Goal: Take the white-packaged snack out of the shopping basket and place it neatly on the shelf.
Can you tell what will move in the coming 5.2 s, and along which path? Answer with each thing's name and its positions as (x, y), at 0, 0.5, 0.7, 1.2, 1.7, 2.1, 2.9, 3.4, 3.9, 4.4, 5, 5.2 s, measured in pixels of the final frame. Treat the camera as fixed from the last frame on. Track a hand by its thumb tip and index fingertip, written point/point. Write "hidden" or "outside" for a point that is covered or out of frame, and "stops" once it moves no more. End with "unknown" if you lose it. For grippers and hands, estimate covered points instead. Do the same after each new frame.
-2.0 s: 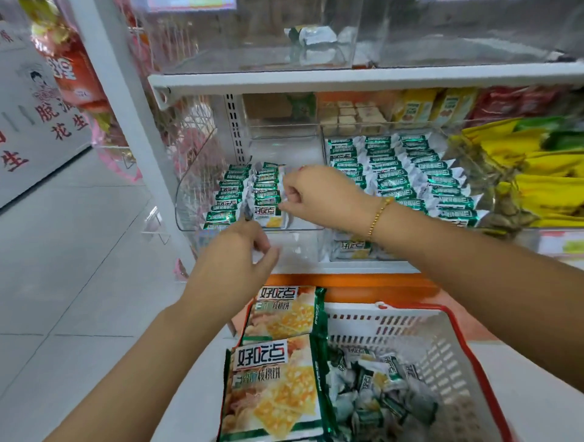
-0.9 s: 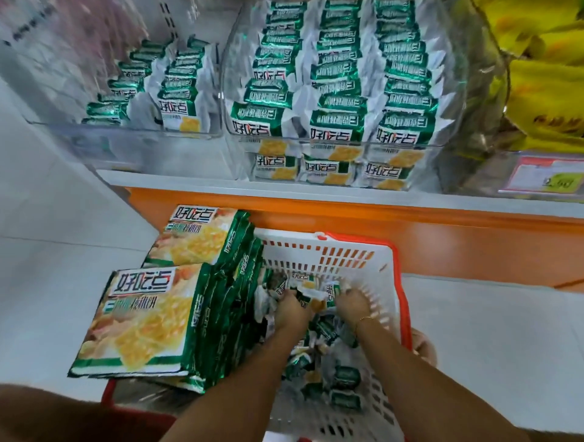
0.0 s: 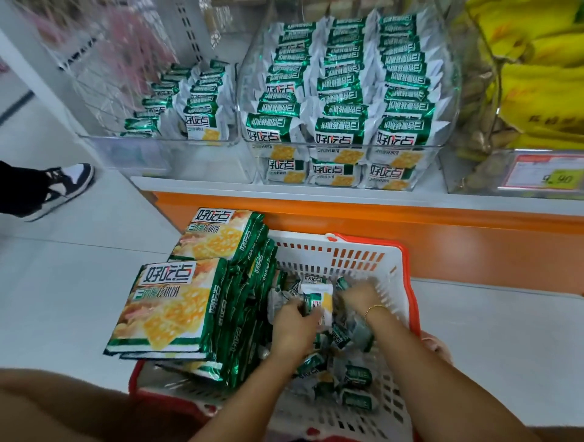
small white and green snack packets: (316, 301) (344, 277) (336, 277) (253, 233) (185, 153) (180, 109) (185, 135) (191, 143) stops
left hand: (319, 306)/(314, 310) (315, 285)/(301, 274) (308, 275)/(303, 262) (215, 181)/(258, 208) (167, 164)/(192, 151) (122, 142)/(121, 129) (123, 141)/(127, 121) (248, 243)/(219, 255) (318, 349)/(316, 340) (315, 380)/(308, 393) (316, 379)/(309, 398) (310, 382)/(303, 398)
right hand: (346, 295)/(342, 275) (384, 275)/(372, 260) (347, 289)/(333, 267) (250, 235)/(253, 204) (140, 157)/(157, 118) (163, 117)/(190, 90) (176, 136)/(190, 97) (288, 248)/(300, 245) (362, 376)/(371, 355) (361, 407)/(340, 352) (351, 401)/(346, 351) (352, 395)/(337, 345)

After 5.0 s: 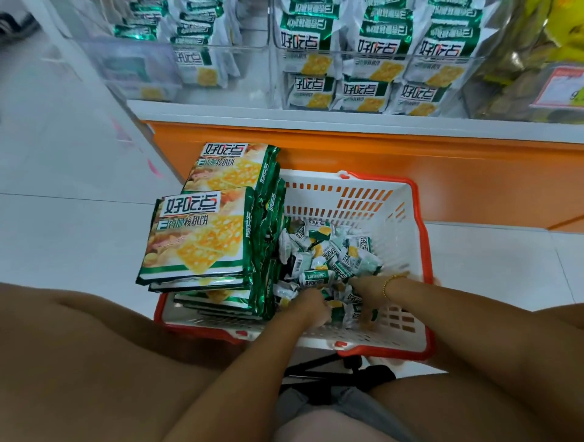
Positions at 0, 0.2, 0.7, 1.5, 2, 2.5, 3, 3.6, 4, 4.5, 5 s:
small white and green snack packets: hidden hidden (351, 251) (341, 176) (296, 84) outside (201, 34) (209, 64) (215, 76) (206, 43) (199, 41)
left hand: (329, 307)/(323, 323) (325, 310)/(319, 323) (355, 257)/(341, 265) (324, 178)/(325, 182) (253, 51)/(274, 74) outside/(186, 1) (131, 50)/(141, 43) (133, 45)/(147, 53) (134, 46)/(146, 45) (213, 47)/outside (231, 63)/outside
right hand: (360, 323)/(351, 284) (360, 319)/(342, 280) (345, 260)/(349, 223) (352, 138)/(340, 167) (302, 38)/(289, 25) outside (168, 5)/(196, 25) (175, 46)/(194, 37) (186, 46)/(182, 32) (208, 26)/(197, 33) (202, 15)/(205, 4)

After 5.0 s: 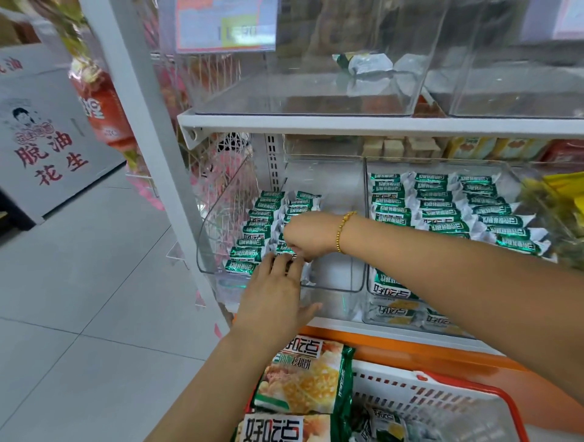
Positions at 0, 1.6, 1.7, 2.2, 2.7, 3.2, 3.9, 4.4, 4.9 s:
small white and green snack packets: (288, 252) (288, 262) (287, 262) (290, 260) (284, 283) stops
small white and green snack packets: hidden hidden hidden hidden hidden hidden outside outside (425, 439)
left hand: (324, 294)/(305, 244) (304, 291)/(290, 270) (300, 290)/(290, 270) (301, 279)/(295, 252) outside outside outside outside outside
right hand: (298, 243)/(304, 244) (305, 255)/(304, 250) (299, 253)/(296, 248) (311, 227)/(309, 231) (425, 438)/outside outside outside outside/(416, 411) outside

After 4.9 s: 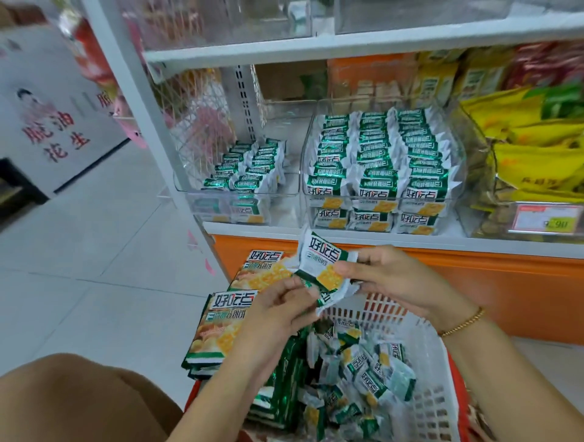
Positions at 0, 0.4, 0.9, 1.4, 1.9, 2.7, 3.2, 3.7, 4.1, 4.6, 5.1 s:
small white and green snack packets: (321, 266) (323, 267) (324, 258) (298, 238) (240, 177) (252, 133) (283, 132) (291, 143) (295, 149) stops
left hand: (321, 293)/(312, 293) (319, 293)/(311, 278) (298, 272)/(312, 269) (294, 221)/(307, 237) (243, 193)/(259, 189) (226, 187)/(221, 171) (232, 191)/(234, 178) (235, 197)/(238, 184) (231, 195)/(237, 180) (222, 204)/(227, 188) (233, 200)/(237, 186)
right hand: (336, 269)/(331, 281) (347, 260)/(343, 262) (350, 238)/(340, 224) (318, 219)/(306, 204) (241, 196)/(228, 154) (246, 143)/(253, 125) (285, 142)/(288, 129) (296, 150)/(297, 140) (304, 147)/(298, 125) (294, 173)/(294, 160) (287, 162)/(279, 168)

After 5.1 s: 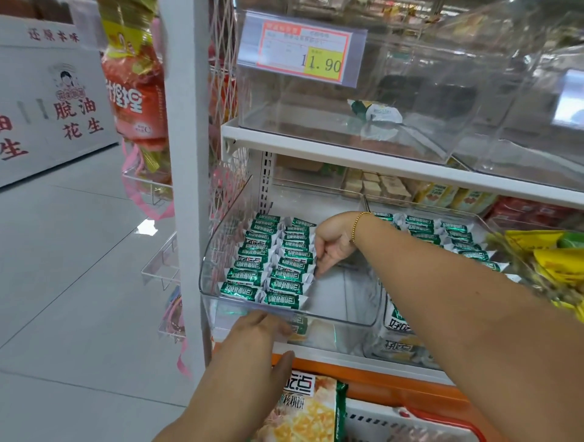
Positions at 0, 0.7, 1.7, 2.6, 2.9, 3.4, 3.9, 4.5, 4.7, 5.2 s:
small white and green snack packets: hidden hidden hidden outside outside outside outside (439, 386) (410, 359) (401, 369)
left hand: (299, 332)/(303, 309) (334, 377)/(323, 386) outside outside outside outside (470, 435)/outside (431, 400)/(428, 429) (386, 358)/(380, 357) (351, 340)/(369, 344)
right hand: (327, 257)/(309, 258) (350, 283)/(368, 301) outside outside outside outside outside (463, 416)/(429, 412) (416, 378)/(402, 385) (431, 375)/(406, 361)

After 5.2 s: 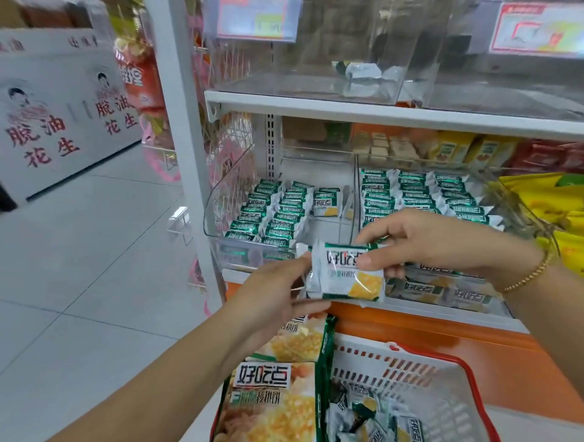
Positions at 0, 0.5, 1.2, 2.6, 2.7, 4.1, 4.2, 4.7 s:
small white and green snack packets: (345, 272) (324, 260) (289, 222) (327, 219) stops
left hand: (312, 257)/(330, 262) (323, 264)/(318, 261) (280, 218)/(275, 212) (299, 231)/(309, 226) (313, 223)/(319, 226) (387, 332)/(387, 343) (417, 411)/(414, 434) outside
right hand: (354, 263)/(348, 264) (330, 264)/(311, 228) (277, 238)/(279, 224) (343, 185)/(344, 171) (344, 192)/(346, 175) (408, 330)/(431, 331) (407, 373)/(421, 374) outside

